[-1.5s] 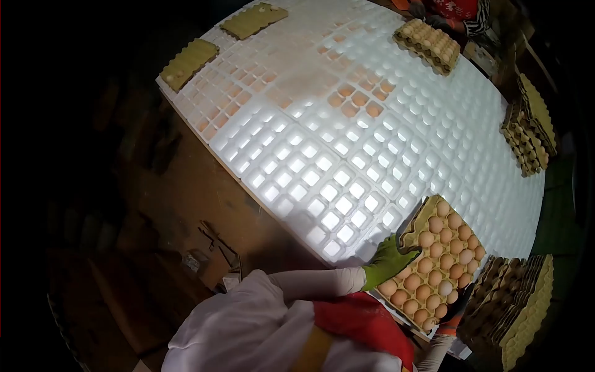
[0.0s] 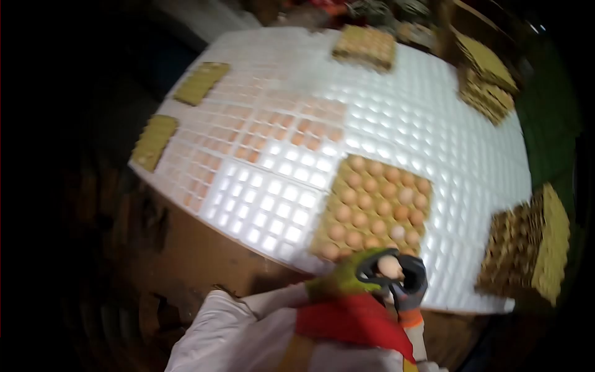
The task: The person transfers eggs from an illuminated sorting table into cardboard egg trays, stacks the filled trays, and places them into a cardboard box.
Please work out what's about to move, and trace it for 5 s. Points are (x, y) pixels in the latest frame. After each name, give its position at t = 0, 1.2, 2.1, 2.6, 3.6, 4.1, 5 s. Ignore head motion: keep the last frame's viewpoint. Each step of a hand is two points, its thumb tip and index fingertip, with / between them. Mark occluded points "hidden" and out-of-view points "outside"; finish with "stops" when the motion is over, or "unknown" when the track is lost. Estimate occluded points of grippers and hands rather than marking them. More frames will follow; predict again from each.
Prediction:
pale egg: (390, 267) (149, 144) stops
brown egg: hidden hidden (366, 260) (360, 236) (347, 214) (254, 174) (254, 178)
brown egg: hidden hidden (335, 230) (344, 213) (299, 186) (241, 173) (241, 173)
left hand: (384, 282)/(392, 253) (152, 145)/(143, 140) (323, 261)/(334, 249) (333, 243)/(344, 223) (288, 191)/(285, 177) (219, 177)/(218, 167) (233, 153)/(235, 147)
right hand: (383, 279)/(400, 262) (268, 220)/(269, 211) (355, 265)/(372, 251) (359, 245)/(367, 227) (338, 223)/(340, 203) (242, 177)/(245, 162) (258, 199)/(256, 192)

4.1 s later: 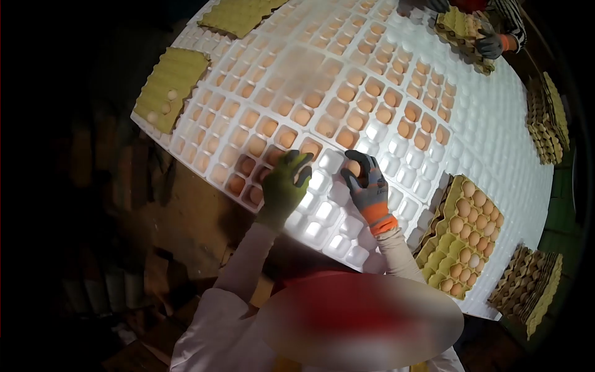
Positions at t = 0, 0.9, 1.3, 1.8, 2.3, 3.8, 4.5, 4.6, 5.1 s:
left hand: (305, 170)/(306, 156) (322, 131)/(326, 122) (370, 184)/(378, 173) (464, 245)/(472, 228) (465, 219)/(474, 201) (467, 127)/(468, 120) (474, 225)/(482, 215) (472, 229)/(479, 216) (483, 208)/(490, 195)
right hand: (343, 176)/(350, 156) (382, 227)/(382, 219) (428, 278)/(435, 267) (457, 278)/(466, 271) (459, 261)/(469, 249) (487, 130)/(488, 123) (485, 231)/(493, 222) (490, 234)/(500, 222) (503, 222)/(505, 219)

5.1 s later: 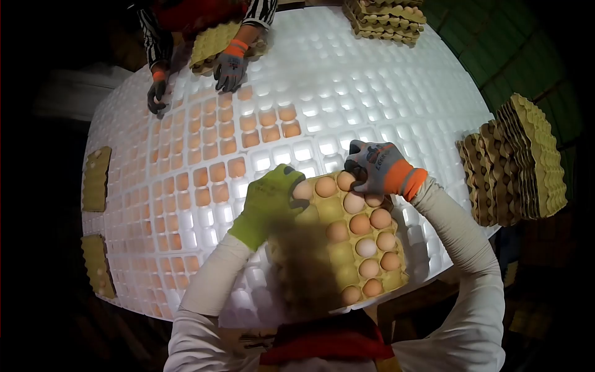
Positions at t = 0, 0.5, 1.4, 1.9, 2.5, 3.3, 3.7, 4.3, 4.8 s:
white egg: (366, 247) (366, 247) (366, 247) (366, 247) (366, 247) (375, 247) (407, 220) (380, 240) (343, 253)
brown egg: (325, 187) (330, 186) (191, 234) hidden hidden hidden hidden hidden hidden
brown egg: (337, 232) (337, 232) (337, 232) (337, 232) (337, 232) (334, 231) (321, 233) (300, 235) hidden
brown egg: (360, 224) (360, 224) (360, 224) (360, 224) (360, 224) (360, 224) (358, 225) (304, 211) hidden
left hand: (302, 201)/(300, 180) (327, 200)/(327, 173) (191, 243)/(176, 232) (180, 239)/(176, 226) (210, 255)/(205, 244) (336, 241)/(331, 217) (363, 239)/(358, 211) (312, 217)/(313, 200) (360, 185)/(366, 168)
right hand: (357, 181)/(360, 173) (352, 188)/(351, 169) (362, 205)/(353, 191) (203, 225)/(196, 213) (226, 206)/(226, 198) (382, 256)/(383, 241) (421, 229)/(410, 207) (388, 251)/(387, 232) (384, 227)/(387, 209)

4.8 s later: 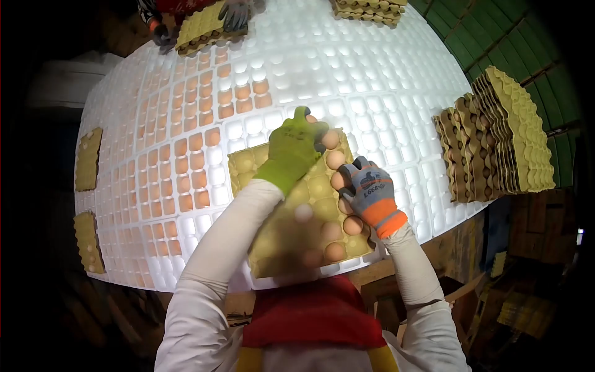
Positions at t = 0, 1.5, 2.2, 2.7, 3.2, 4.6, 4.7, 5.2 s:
brown egg: (329, 139) (150, 275) hidden hidden hidden hidden hidden hidden
brown egg: hidden hidden hidden hidden (297, 251) (205, 254) (193, 231) (199, 226)
left hand: (318, 146)/(325, 130) (154, 284)/(142, 279) (163, 283)/(150, 274) (157, 282)/(150, 274) (182, 275)/(175, 263) (195, 242)/(180, 233) (190, 233)/(178, 223) (195, 244)/(187, 230)
right hand: (345, 189)/(347, 171) (332, 218)/(322, 198) (167, 277)/(158, 267) (176, 291)/(170, 285) (287, 277)/(278, 272) (215, 262)/(209, 243) (199, 235)/(201, 220) (214, 212)/(208, 199)

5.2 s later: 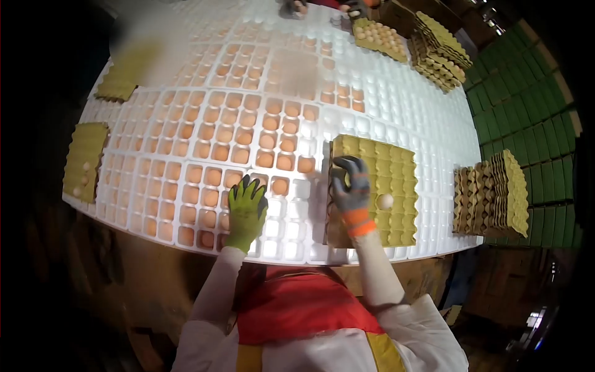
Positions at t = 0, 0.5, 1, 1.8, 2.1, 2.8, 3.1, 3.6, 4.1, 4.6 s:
yellow cardboard egg tray: (377, 191) (377, 191) (377, 191) (377, 191) (372, 195) (487, 169) (505, 189) (517, 190) stops
white egg: (385, 201) (380, 198) (91, 148) (112, 104) (120, 90) stops
brown egg: hidden hidden hidden hidden hidden hidden hidden (353, 231) (341, 231) (325, 216)
brown egg: hidden hidden hidden hidden hidden hidden hidden (350, 228) (350, 228) (336, 212)
left hand: (265, 203)/(264, 185) (346, 222)/(344, 195) (96, 148)/(87, 145) (129, 90)/(126, 86) (167, 105)/(167, 91) (446, 226)/(452, 193) (460, 237)/(469, 217) (340, 254)/(334, 243) (339, 239)/(339, 222) (338, 219)/(337, 203)
right hand: (336, 175)/(338, 161) (376, 211)/(384, 194) (292, 204)/(294, 182) (279, 200)/(284, 181) (402, 215)/(416, 207) (526, 216)/(532, 208) (530, 217)/(530, 216) (532, 216)/(535, 209) (381, 243)/(384, 222) (382, 233)/(379, 213)

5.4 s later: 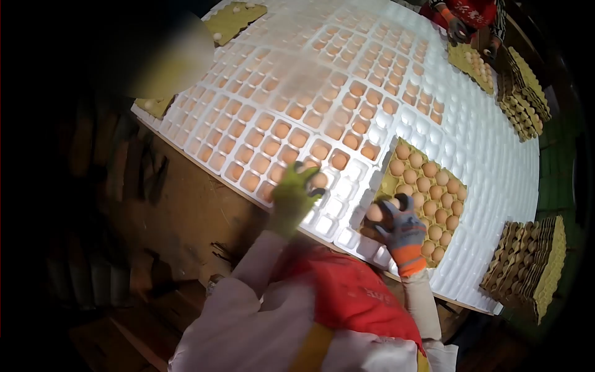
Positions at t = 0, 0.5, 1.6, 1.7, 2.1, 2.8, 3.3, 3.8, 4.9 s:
brown egg: (317, 180) (297, 186) hidden hidden hidden hidden hidden hidden hidden
brown egg: (376, 212) (317, 199) hidden hidden hidden hidden hidden hidden hidden
brown egg: hidden hidden (403, 181) (393, 166) (379, 169) hidden hidden hidden hidden
brown egg: hidden hidden (412, 167) (412, 167) (387, 152) (416, 113) hidden hidden hidden
brown egg: hidden hidden hidden hidden hidden (429, 170) (429, 170) (429, 170) (395, 173)
brown egg: hidden hidden hidden hidden hidden hidden hidden (442, 178) (455, 167)
left hand: (326, 193)/(322, 170) (291, 208)/(291, 193) (406, 184)/(402, 167) (405, 177)/(402, 158) (394, 161)/(391, 143) (417, 120)/(418, 107) (427, 138)/(436, 127) (422, 163)/(433, 148) (399, 174)/(398, 163)
right hand: (374, 223)/(381, 201) (317, 199)/(321, 185) (420, 208)/(428, 199) (417, 204)/(424, 197) (425, 184)/(426, 170) (432, 129)/(438, 123) (441, 141)/(442, 137) (456, 164)/(459, 161) (455, 175)/(456, 159)

